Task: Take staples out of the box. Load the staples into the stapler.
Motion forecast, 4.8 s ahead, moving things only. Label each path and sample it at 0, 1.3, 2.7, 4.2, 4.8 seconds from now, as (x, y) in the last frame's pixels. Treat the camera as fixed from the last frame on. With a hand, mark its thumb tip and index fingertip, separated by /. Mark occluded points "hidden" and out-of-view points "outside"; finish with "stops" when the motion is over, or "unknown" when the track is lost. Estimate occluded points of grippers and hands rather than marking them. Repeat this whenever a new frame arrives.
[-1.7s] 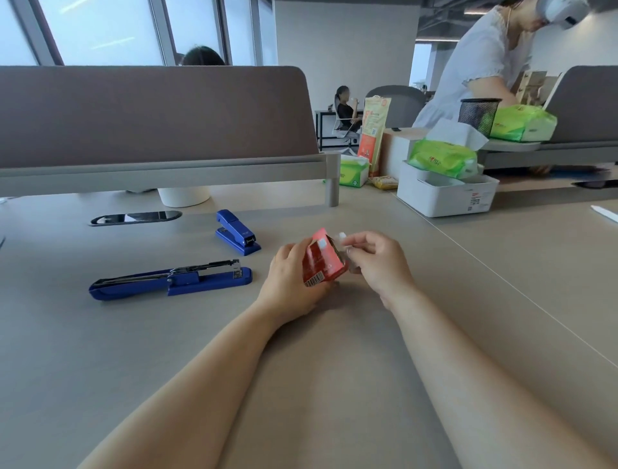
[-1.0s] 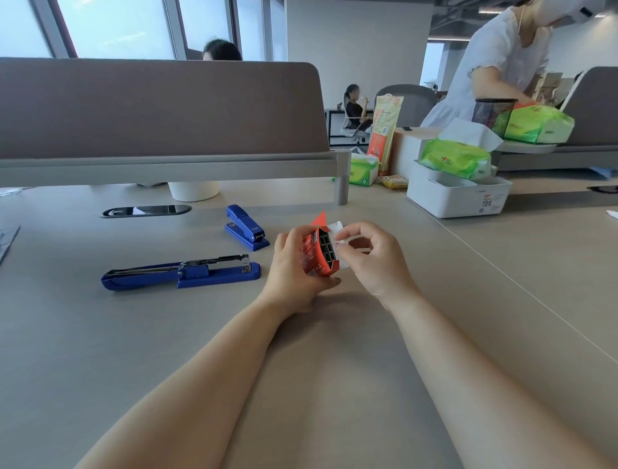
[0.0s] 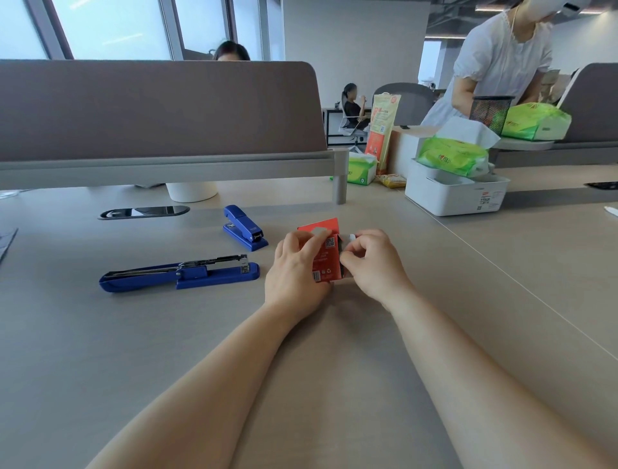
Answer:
red staple box: (322, 251) (323, 254) (322, 253) (315, 269) (315, 269)
strip of staples: hidden (346, 251) (346, 250) (225, 245) (230, 256)
left hand: (332, 274)/(326, 225) (337, 275)/(322, 224) (337, 275)/(321, 223) (177, 275)/(170, 255) (181, 276)/(170, 254)
right hand: (346, 253)/(344, 263) (348, 245)/(346, 258) (356, 245)/(353, 249) (231, 238)/(229, 237) (233, 247)/(232, 247)

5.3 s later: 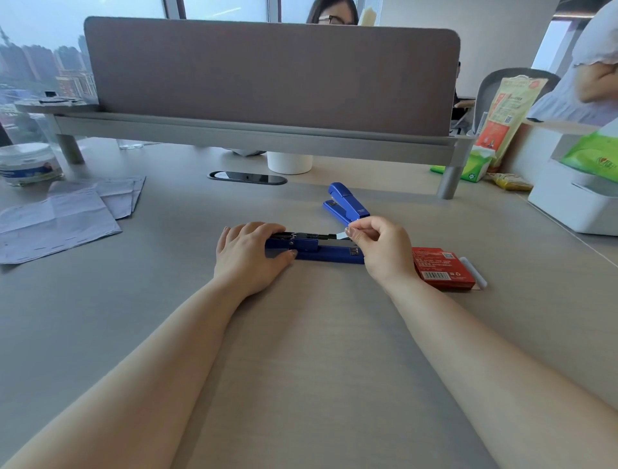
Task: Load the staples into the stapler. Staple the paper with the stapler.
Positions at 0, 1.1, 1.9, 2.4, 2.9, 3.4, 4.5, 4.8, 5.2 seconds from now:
dark blue stapler: (302, 247) (303, 247) (302, 247) (294, 247) (302, 241) (316, 236) (155, 221) (147, 227) (153, 232)
creased white paper: (55, 224) (55, 224) (55, 224) (55, 224) (55, 224) (55, 224) (55, 224) (62, 229) (83, 235)
left hand: (294, 246)/(284, 224) (294, 246)/(284, 224) (293, 247)/(284, 224) (277, 249)/(233, 219) (280, 215)/(273, 203) (298, 248)/(302, 221) (45, 265)/(20, 238) (31, 262)/(34, 269) (25, 272)/(29, 275)
right hand: (348, 226)/(347, 228) (348, 224)/(349, 230) (343, 230)/(344, 235) (334, 242)/(346, 232) (333, 238)/(342, 228) (333, 234)/(354, 216) (162, 179)/(160, 207) (149, 185)/(153, 213) (145, 192)/(154, 224)

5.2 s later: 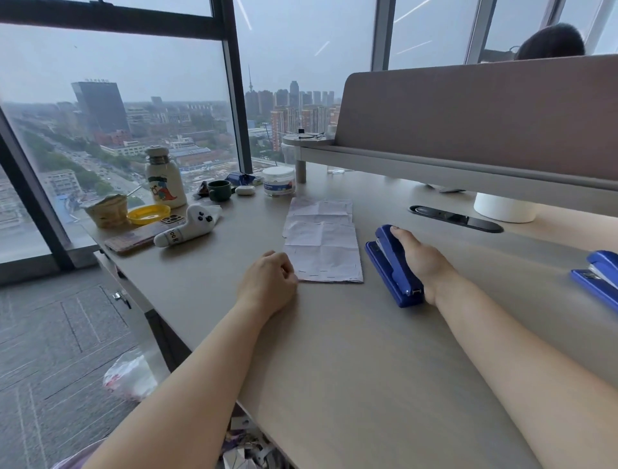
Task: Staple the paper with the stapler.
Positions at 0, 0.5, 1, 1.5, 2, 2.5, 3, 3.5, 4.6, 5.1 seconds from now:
dark blue stapler: (394, 266) (406, 279) (396, 289) (391, 289) (383, 284) (387, 270) (388, 272) (382, 267) (446, 280) (471, 279)
creased white paper: (323, 249) (327, 254) (337, 260) (337, 261) (336, 264) (334, 252) (332, 255) (329, 253) (332, 252) (348, 262)
left hand: (291, 270)/(291, 273) (322, 278)/(316, 271) (322, 281)/(324, 281) (315, 282)/(323, 280) (311, 277)/(318, 274) (351, 278)/(370, 245) (358, 277)/(366, 260) (372, 289)/(369, 256) (338, 266)/(353, 257) (343, 254)/(346, 239)
right hand: (389, 226)/(385, 255) (390, 235)/(402, 262) (368, 249)/(403, 272) (367, 260)/(387, 261) (369, 262)/(387, 263) (374, 266)/(386, 266) (377, 269)/(382, 268) (379, 270)/(386, 273) (401, 261)/(396, 248) (365, 270)/(363, 266)

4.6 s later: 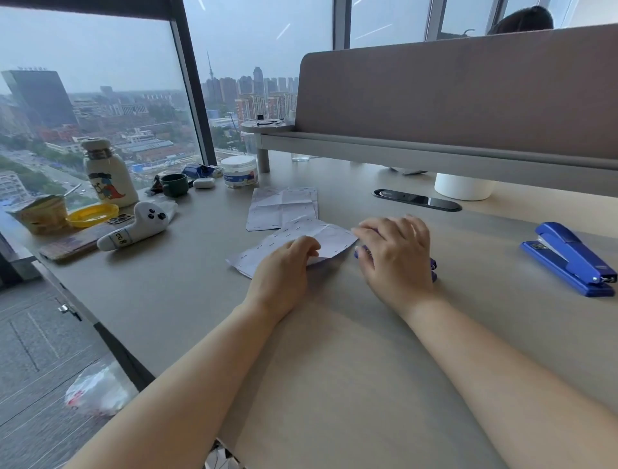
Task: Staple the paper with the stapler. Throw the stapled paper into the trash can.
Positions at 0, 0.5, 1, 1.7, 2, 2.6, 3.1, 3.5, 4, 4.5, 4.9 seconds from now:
dark blue stapler: (396, 265) (414, 263) stops
creased white paper: (295, 243) (310, 251) (311, 253) (317, 246) (338, 213) (313, 263) (319, 238) (308, 235) (322, 240) (319, 267) (254, 285)
left hand: (300, 256)/(315, 246) (303, 244)/(304, 228) (319, 253)/(315, 251) (316, 247)/(301, 236) (295, 234)/(262, 206) (251, 215)/(270, 214) (294, 240)/(280, 227) (291, 243)/(296, 237) (292, 248)/(299, 240) (299, 253)/(297, 241) (217, 275)/(216, 293)
right hand: (363, 246)/(358, 234) (327, 259)/(326, 255) (332, 253)/(333, 256) (347, 238)/(349, 242) (384, 206)/(383, 217) (370, 231)/(357, 242) (359, 238)/(363, 233) (339, 246)/(354, 227) (347, 247)/(348, 239) (345, 253)/(346, 246) (280, 256)/(286, 253)

